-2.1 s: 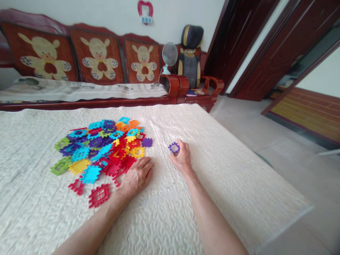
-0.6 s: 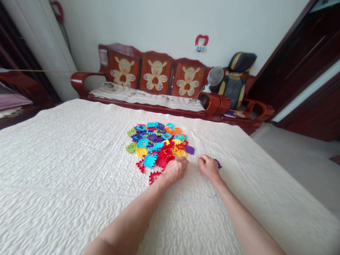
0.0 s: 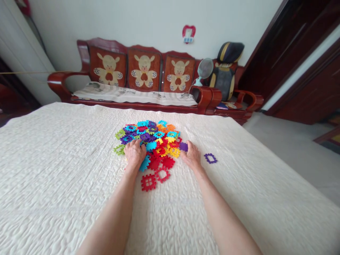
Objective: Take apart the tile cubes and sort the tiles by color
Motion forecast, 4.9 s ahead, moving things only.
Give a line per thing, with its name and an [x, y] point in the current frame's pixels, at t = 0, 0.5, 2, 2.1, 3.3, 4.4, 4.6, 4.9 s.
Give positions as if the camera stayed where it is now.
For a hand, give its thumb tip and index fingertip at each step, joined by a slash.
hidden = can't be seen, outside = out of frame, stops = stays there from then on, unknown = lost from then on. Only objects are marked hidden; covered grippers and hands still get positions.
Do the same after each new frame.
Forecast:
purple window tile: hidden hidden [142, 131] [142, 131] [184, 144] stops
left hand: [142, 144]/[142, 141] [135, 140]/[136, 140] [142, 132]/[143, 130] [142, 131]/[144, 128] [152, 136]/[154, 134] [157, 125]/[156, 123] stops

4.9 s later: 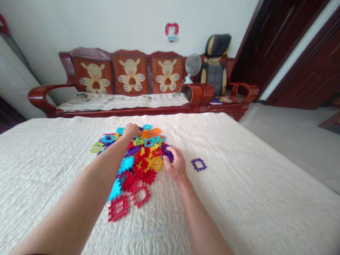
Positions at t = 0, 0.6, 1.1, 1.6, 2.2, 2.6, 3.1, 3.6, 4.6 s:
purple window tile: [140, 129] [151, 135] [175, 136] [181, 159] stops
left hand: [141, 134]/[137, 130] [151, 140]/[148, 140] [174, 144]/[171, 147] [175, 157]/[173, 147] [158, 176]/[157, 166] [161, 165]/[160, 159] [161, 162]/[161, 157] stops
right hand: [166, 156]/[166, 149] [168, 157]/[171, 148] [172, 157]/[170, 156] [205, 168]/[200, 162] [178, 163]/[178, 156] [178, 165]/[183, 156] [201, 163]/[205, 154] [198, 169]/[200, 156] [203, 164]/[209, 155]

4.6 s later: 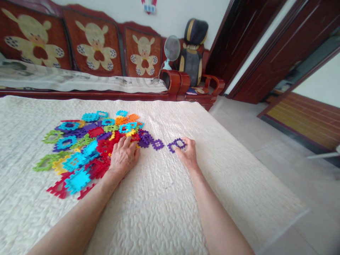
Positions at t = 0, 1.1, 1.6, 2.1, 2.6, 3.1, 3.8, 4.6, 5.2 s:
purple window tile: [158, 145] [158, 145] [158, 145] [158, 145] [158, 145] [156, 145] [157, 151] [174, 139] [177, 142]
right hand: [177, 147]/[182, 139] [175, 153]/[172, 142] [170, 150]/[175, 142] [172, 149]/[176, 141] [173, 147]/[179, 140] [157, 151]/[154, 139] [154, 154]/[155, 144] [172, 145]/[174, 135] [175, 146]/[177, 139]

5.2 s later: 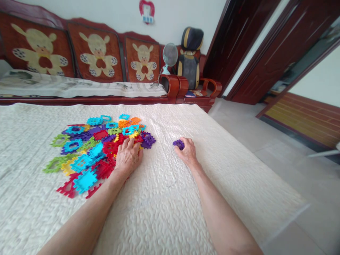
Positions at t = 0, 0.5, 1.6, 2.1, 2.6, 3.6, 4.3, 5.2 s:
purple square frame tile: [179, 146] [178, 146] [180, 145] [178, 137] [177, 135] stops
purple window tile: [178, 143] [178, 144] [179, 143] [178, 136] [177, 134] [178, 133] hidden hidden
purple window tile: [150, 140] [150, 140] [150, 140] [150, 140] [150, 140] [154, 136] [179, 132] [178, 132]
right hand: [177, 146]/[179, 139] [175, 147]/[181, 138] [177, 146]/[180, 138] [176, 139]/[179, 133] [175, 136]/[179, 130] [154, 142]/[155, 133] [179, 135]/[180, 130] [176, 137]/[181, 129]

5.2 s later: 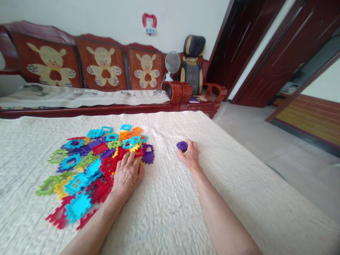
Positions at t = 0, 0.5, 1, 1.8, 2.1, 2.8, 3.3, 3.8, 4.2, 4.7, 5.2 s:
purple square frame tile: [182, 147] [181, 147] [181, 147] [181, 147] [181, 147] [181, 147] [182, 146] [182, 146] [182, 146] [203, 149] [203, 146]
purple arch cutout tile: [148, 149] [148, 149] [151, 154] [160, 150] [161, 151] [182, 139] [182, 144] [182, 144] [182, 145] [202, 147] [203, 144]
right hand: [180, 149]/[185, 140] [172, 151]/[172, 139] [153, 159]/[148, 152] [157, 154]/[160, 147] [160, 155]/[162, 146] [181, 143]/[184, 137] [181, 147]/[184, 142] [179, 148]/[186, 140] [179, 149]/[185, 141] [199, 152]/[205, 144] [200, 149]/[205, 142]

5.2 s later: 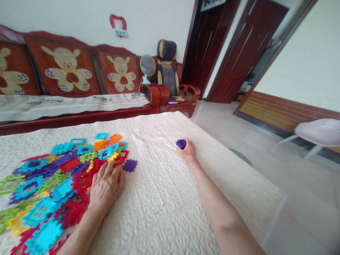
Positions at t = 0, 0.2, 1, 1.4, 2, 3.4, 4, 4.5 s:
left hand: [121, 173]/[121, 165] [122, 173]/[122, 165] [122, 173]/[121, 165] [122, 173]/[122, 165] [122, 174]/[124, 165] [86, 162]/[87, 159] [71, 160]/[66, 159] [74, 161]/[64, 153]
right hand: [179, 147]/[183, 140] [180, 145]/[184, 139] [179, 145]/[186, 134] [135, 171]/[134, 158] [134, 170]/[132, 163] stops

